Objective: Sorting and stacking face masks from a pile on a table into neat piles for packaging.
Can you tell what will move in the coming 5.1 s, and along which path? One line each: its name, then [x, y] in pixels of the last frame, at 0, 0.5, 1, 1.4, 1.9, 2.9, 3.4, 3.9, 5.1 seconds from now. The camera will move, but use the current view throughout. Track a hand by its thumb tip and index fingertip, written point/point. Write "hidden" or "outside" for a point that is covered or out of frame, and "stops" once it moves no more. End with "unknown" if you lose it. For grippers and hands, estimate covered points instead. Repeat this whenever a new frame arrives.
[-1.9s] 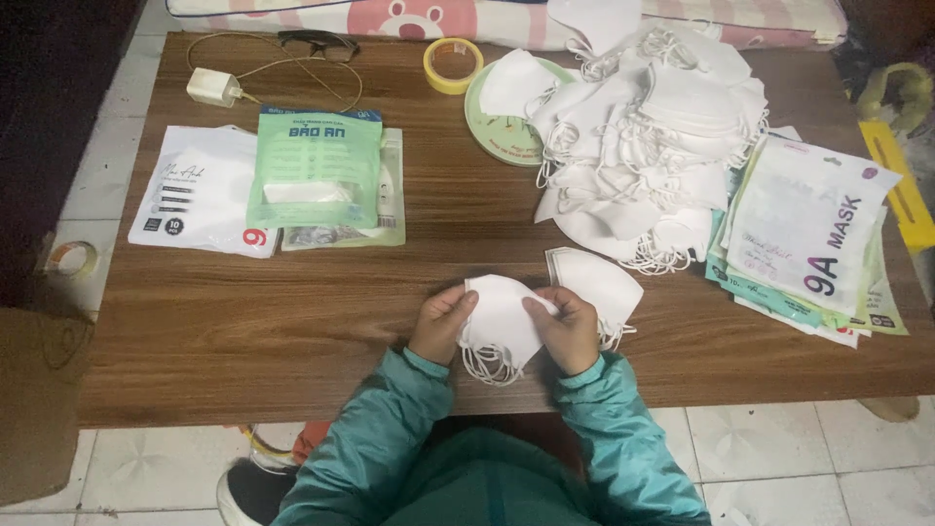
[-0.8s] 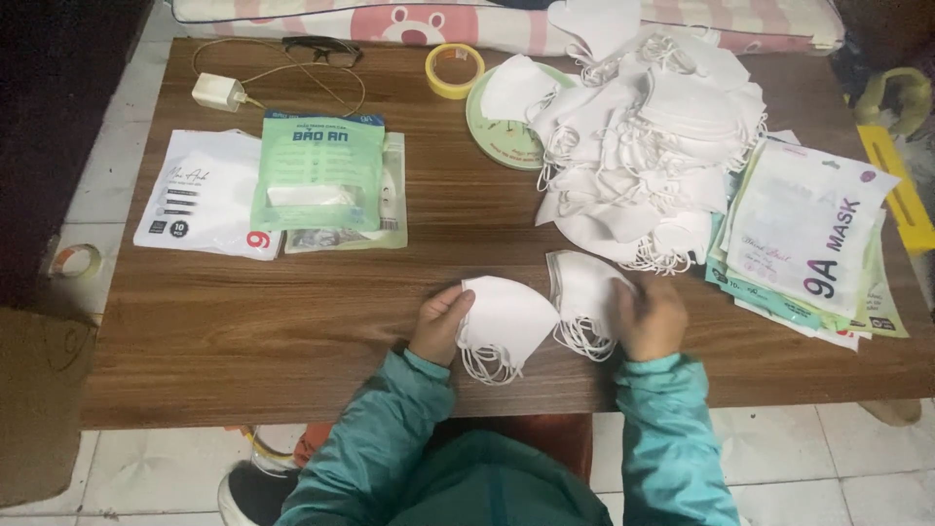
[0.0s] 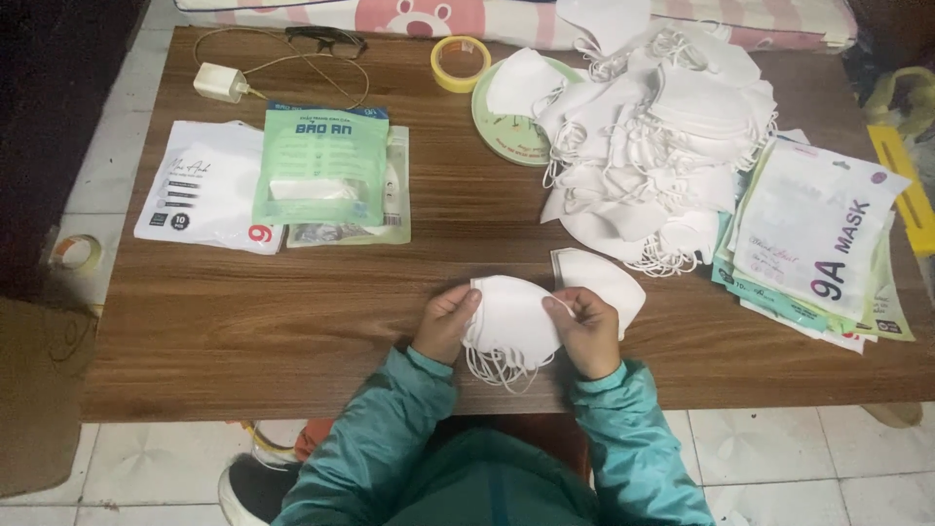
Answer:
white face mask: [600, 283] [600, 283] [600, 283] [587, 286] [601, 292] [516, 319] hidden hidden hidden
right hand: [549, 302]/[553, 298] [544, 300]/[547, 298] [613, 285]/[631, 276] [596, 294]/[625, 270] [624, 284]/[636, 280] [536, 310]/[542, 306] [603, 296]/[631, 272] [619, 288]/[632, 278] [544, 307]/[550, 302]

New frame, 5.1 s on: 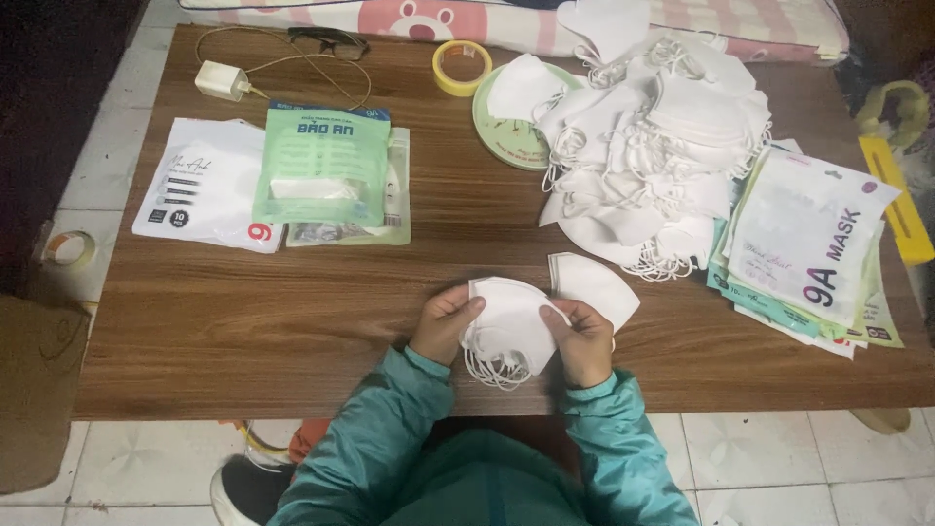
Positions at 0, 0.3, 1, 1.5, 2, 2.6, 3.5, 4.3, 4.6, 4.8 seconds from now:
white face mask: [595, 286] [595, 286] [595, 286] [595, 286] [586, 287] [557, 311] hidden hidden hidden hidden
white face mask: hidden hidden hidden hidden hidden hidden [587, 289] [599, 288] [524, 318] [519, 321]
left hand: [487, 298]/[488, 283] [490, 301]/[489, 286] [480, 301]/[468, 266] [494, 327]/[503, 310] [497, 331]/[495, 289] [484, 302]/[496, 289] [487, 295]/[492, 310] [482, 293]/[490, 301] [479, 291]/[494, 305] [487, 296]/[500, 313]
right hand: [543, 309]/[549, 304] [542, 308]/[546, 303] [524, 320]/[543, 288] [526, 319]/[544, 291] [591, 302]/[622, 272] [575, 301]/[586, 292] [598, 292]/[627, 269] [628, 289]/[639, 284] [547, 311]/[554, 308] [543, 312]/[549, 310]

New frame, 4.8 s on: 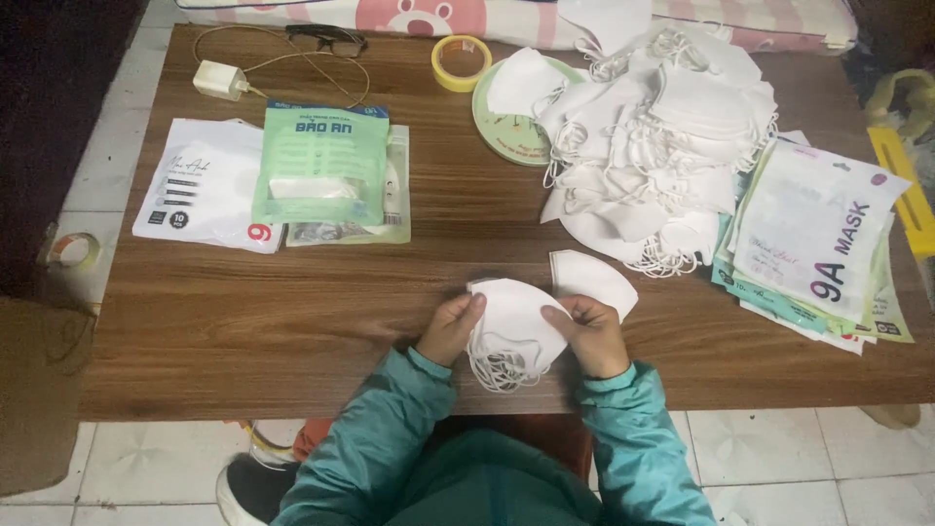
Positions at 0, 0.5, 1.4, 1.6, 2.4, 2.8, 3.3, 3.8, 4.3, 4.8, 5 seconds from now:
white face mask: [595, 281] [595, 281] [595, 281] [586, 285] [605, 296] [529, 317] [518, 319] hidden hidden hidden hidden
white face mask: hidden hidden hidden hidden hidden [594, 280] [594, 280] [594, 280] [586, 285] [611, 289] [571, 307]
right hand: [543, 310]/[549, 307] [538, 310]/[544, 305] [596, 294]/[622, 270] [593, 297]/[622, 273] [621, 295]/[635, 293] [548, 314]/[559, 316] [533, 318]/[545, 320] [562, 298]/[572, 292] [591, 300]/[625, 270] [631, 290]/[647, 285] [585, 298]/[597, 293]

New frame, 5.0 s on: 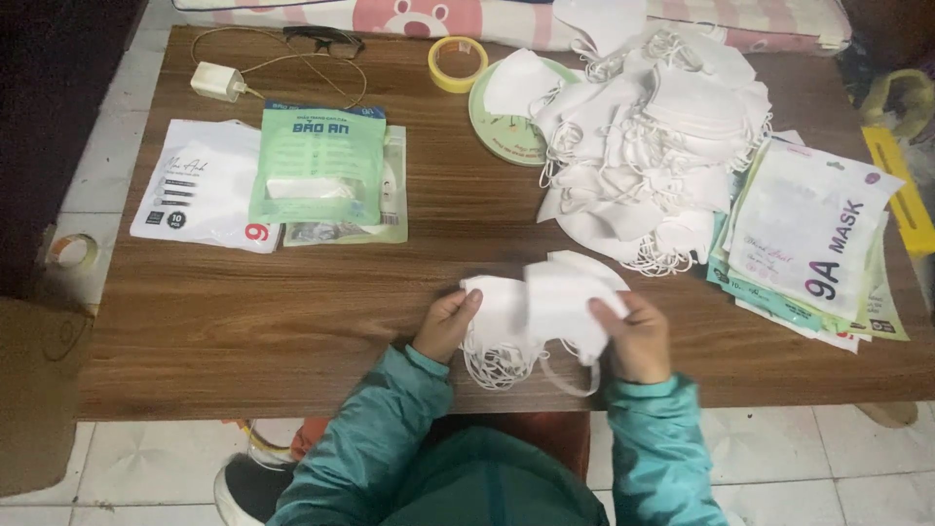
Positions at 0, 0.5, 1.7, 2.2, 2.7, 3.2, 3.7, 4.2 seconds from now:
white face mask: [568, 305] [519, 316] hidden hidden hidden hidden hidden hidden
white face mask: hidden [591, 282] [581, 289] [601, 295] [522, 320] [511, 319] [519, 320] [514, 314]
right hand: [582, 297]/[594, 292] [537, 310]/[546, 312] [608, 290]/[623, 284] [639, 285]/[652, 282] [557, 301]/[561, 295] [547, 302]/[549, 298] [557, 302]/[560, 298] [557, 298]/[561, 294]

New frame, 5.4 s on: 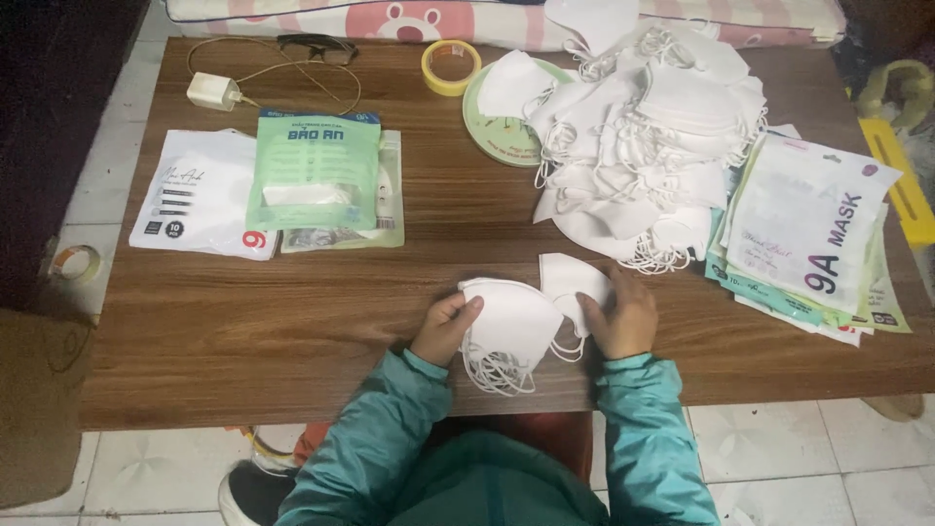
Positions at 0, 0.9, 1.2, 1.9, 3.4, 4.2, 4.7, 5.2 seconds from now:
stack of white face masks: [508, 323] [507, 322] [498, 324] [506, 324] [502, 314] [495, 312] [436, 285] [478, 306]
small stack of white face masks: [571, 285] [571, 285] [571, 285] [571, 285] hidden hidden [512, 308] [580, 291]
white face mask: [573, 283] [608, 276] [537, 317] [510, 317] hidden hidden hidden hidden
left hand: [482, 300]/[491, 299] [481, 300]/[491, 296] [481, 299]/[491, 294] [479, 300]/[493, 302] [457, 284]/[474, 278] [462, 288]/[472, 284] [406, 268]/[424, 260] [446, 285]/[453, 279]
right hand: [581, 293]/[609, 268] [650, 278]/[663, 277] [565, 302]/[567, 300] [538, 304]/[542, 301] [528, 298]/[540, 295] [548, 283]/[551, 275] [488, 343]/[487, 323] [615, 281]/[614, 262]

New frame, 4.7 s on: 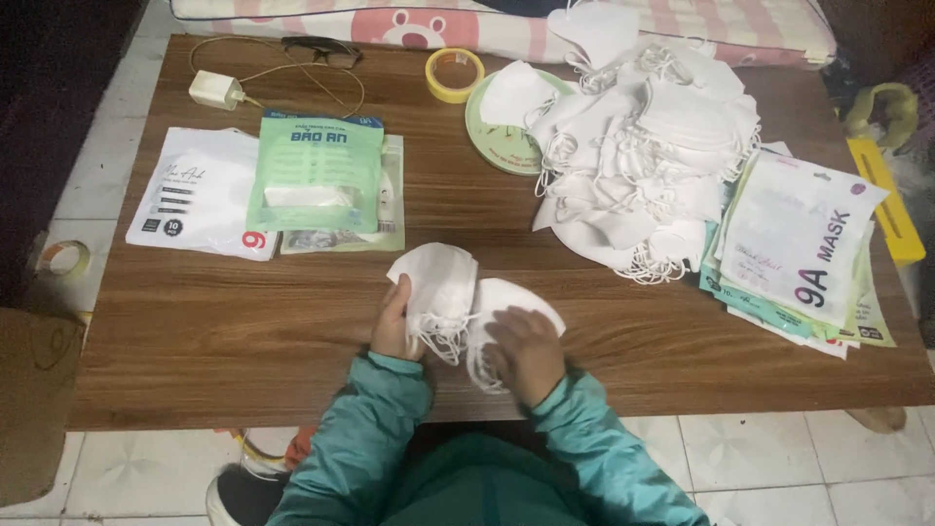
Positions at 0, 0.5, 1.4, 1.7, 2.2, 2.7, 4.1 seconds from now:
stack of white face masks: [437, 289] [477, 312] [473, 310] [473, 311] [472, 312] [484, 321] [486, 322]
small stack of white face masks: [513, 314] [580, 298] stops
left hand: [408, 271]/[425, 264] [446, 290]/[453, 283] [441, 290]/[450, 280] [441, 287]/[453, 283] [442, 289]/[452, 285] [446, 295]/[463, 295] [456, 298]/[466, 293]
right hand: [486, 348]/[485, 328] [613, 289]/[611, 271] [608, 289]/[610, 283] [600, 299]/[614, 278] [613, 288]/[616, 282] [511, 305]/[516, 303] [593, 303]/[620, 281]

